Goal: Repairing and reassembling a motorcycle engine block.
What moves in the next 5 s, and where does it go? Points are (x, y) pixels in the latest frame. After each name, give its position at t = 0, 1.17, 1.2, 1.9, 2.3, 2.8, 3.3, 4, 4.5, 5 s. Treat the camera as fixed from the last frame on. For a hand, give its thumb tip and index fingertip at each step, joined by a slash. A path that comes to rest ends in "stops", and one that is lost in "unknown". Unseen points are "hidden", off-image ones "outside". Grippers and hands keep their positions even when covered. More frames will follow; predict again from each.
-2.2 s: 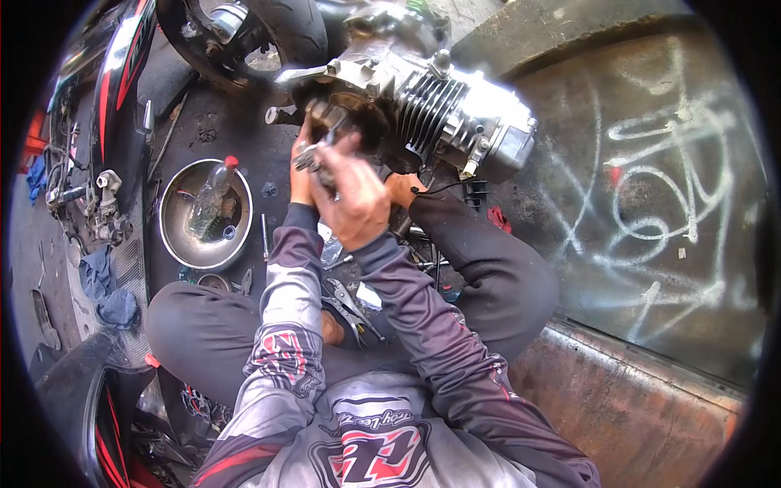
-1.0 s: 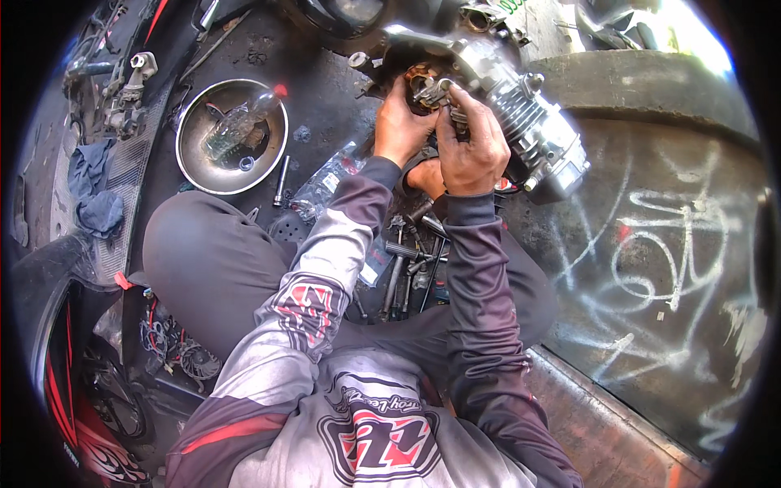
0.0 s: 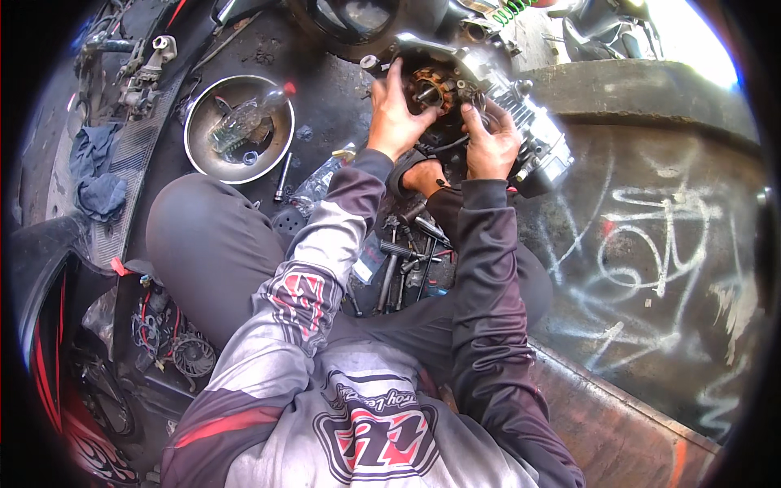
copper stator coil with black wiring harness: (444, 94) (457, 92) (456, 92) (462, 94) (461, 97) (460, 98) (465, 106) (469, 113) (475, 118) (472, 111)
left hand: (433, 108)/(399, 60) (465, 91)/(448, 73) (464, 90)/(447, 73) (461, 86)/(453, 74) (454, 90)/(448, 82) (455, 87)/(450, 82) (462, 82)/(455, 81) (459, 85)/(454, 77) stops
right hand: (466, 105)/(479, 101) (471, 92)/(490, 90) (472, 92)/(491, 90) (469, 92)/(488, 91) (466, 98)/(481, 95) (465, 99)/(484, 94) (469, 110)/(490, 106) (463, 131)/(494, 119) (503, 128)/(512, 122) (520, 117)/(524, 115)

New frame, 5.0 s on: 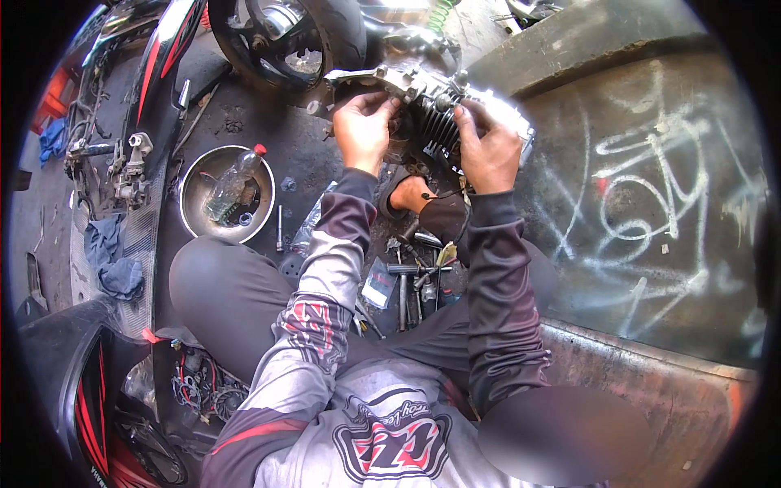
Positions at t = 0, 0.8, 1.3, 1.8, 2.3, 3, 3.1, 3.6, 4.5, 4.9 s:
copper stator coil with black wiring harness: (417, 120) (433, 117) (410, 123) (392, 176) (378, 143) (400, 128) (392, 125) (408, 112) (415, 118) (406, 105)
left hand: (394, 100)/(389, 94) (403, 91)/(395, 92) (388, 125)/(394, 98) (371, 107)/(367, 100) (346, 138)/(352, 115) (411, 96)/(407, 98) (404, 103)/(398, 97) (388, 93)/(385, 81) (395, 83)/(391, 74) (397, 91)/(395, 84)
right hand: (460, 109)/(466, 105) (457, 128)/(457, 123) (426, 118)/(424, 113) (383, 224)/(363, 207) (377, 149)/(374, 174) (394, 114)/(393, 116) (384, 112)/(387, 110) (414, 104)/(416, 105) (417, 87)/(427, 82) (412, 89)/(422, 85)

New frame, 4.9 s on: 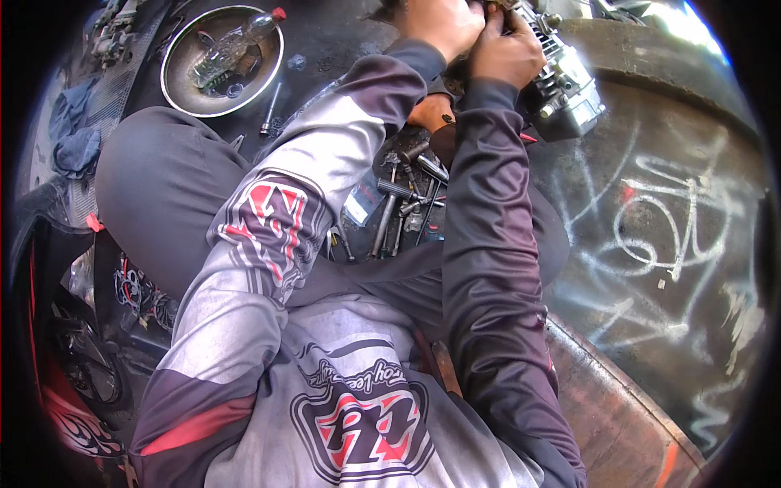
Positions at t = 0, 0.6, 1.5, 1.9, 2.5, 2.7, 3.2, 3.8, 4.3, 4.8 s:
copper stator coil with black wiring harness: (483, 17) (485, 17) (490, 22) (486, 14) (472, 5) (467, 5) outside outside (453, 16) (466, 13)
left hand: outside (488, 5)/outside (492, 12)/(499, 13) (486, 11)/(491, 5) (499, 29)/(471, 9) (491, 44)/(469, 14) (451, 3)/outside (458, 2)/outside (431, 13)/outside (483, 19)/(481, 2)
right hand: (498, 4)/(508, 7) (507, 11)/outside (513, 5)/outside outside outside outside outside outside outside (543, 2)/outside

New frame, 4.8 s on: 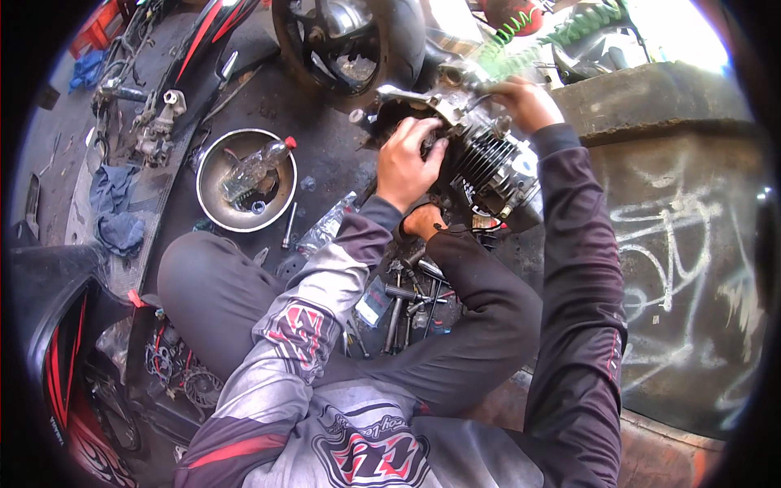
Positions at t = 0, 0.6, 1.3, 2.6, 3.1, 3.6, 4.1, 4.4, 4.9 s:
copper stator coil with black wiring harness: (432, 134) (419, 135) (441, 148) (421, 142) (415, 149) (429, 147) (432, 148) (429, 150) (426, 145)
left hand: (443, 141)/(439, 126) (419, 131)/(409, 105) (423, 117)/(421, 79) (420, 121)/(420, 108) (411, 136)/(418, 127) (425, 125)/(431, 112) (436, 131)/(439, 118) (429, 137)/(435, 115) (423, 132)/(431, 115)
right hand: (494, 101)/(489, 89) (485, 93)/(481, 88) (476, 147)/(485, 124) (434, 132)/(440, 121) (439, 131)/(435, 129) (429, 150)/(422, 145) (435, 143)/(445, 139) (440, 143)/(447, 140) (441, 139)/(453, 142)

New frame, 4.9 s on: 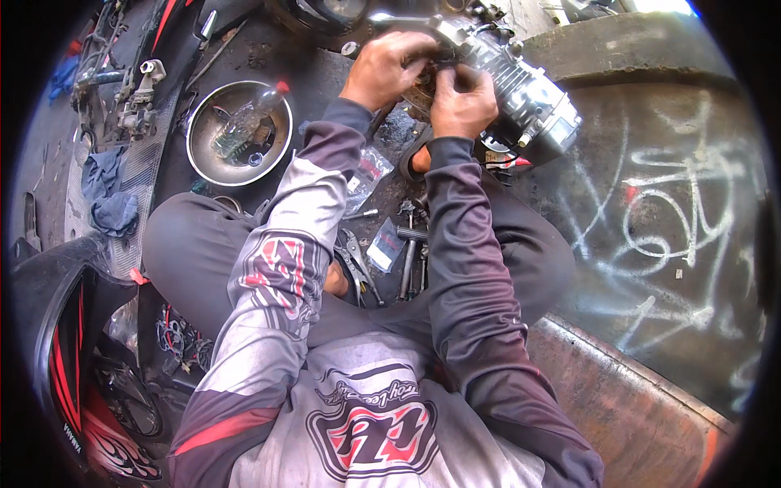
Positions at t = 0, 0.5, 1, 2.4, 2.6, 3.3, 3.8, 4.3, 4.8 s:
copper stator coil with black wiring harness: (430, 73) (430, 72) (428, 70) (439, 62) (434, 62) (453, 52) (446, 51) (429, 65) (426, 73)
left hand: (425, 59)/(432, 41) (428, 62)/(430, 43) (423, 55)/(423, 40) (453, 61)/(427, 38) (450, 66)/(428, 40) (454, 61)/(443, 53) (445, 59)/(425, 34) (453, 67)/(420, 31) (431, 32)/(446, 17)
right hand: (446, 66)/(459, 69) (443, 69)/(455, 69) (445, 70)/(458, 72) (484, 19)/(493, 15) (482, 23)/(490, 20) (501, 17)/(503, 14) (497, 18)/(501, 15) (476, 22)/(473, 14) (477, 7)/outside

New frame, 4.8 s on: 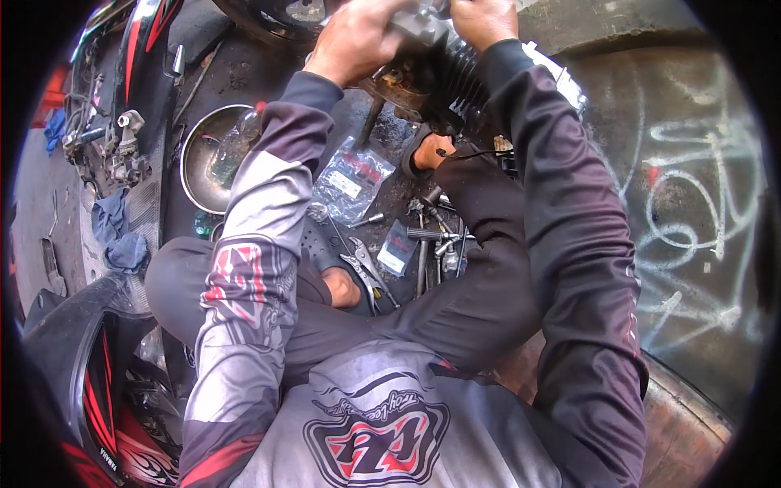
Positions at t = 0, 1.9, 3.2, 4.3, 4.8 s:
long thin screwdriver: (342, 238) (342, 238) (337, 241) (381, 186) (401, 134)
left hand: (396, 25)/(409, 4) (412, 14)/outside (380, 28)/(396, 10) (369, 27)/(386, 10) (370, 22)/(384, 10)
right hand: outside (549, 146)/(534, 137) (321, 233)/(331, 218) (391, 210)/(392, 199) (428, 209)/(432, 172)

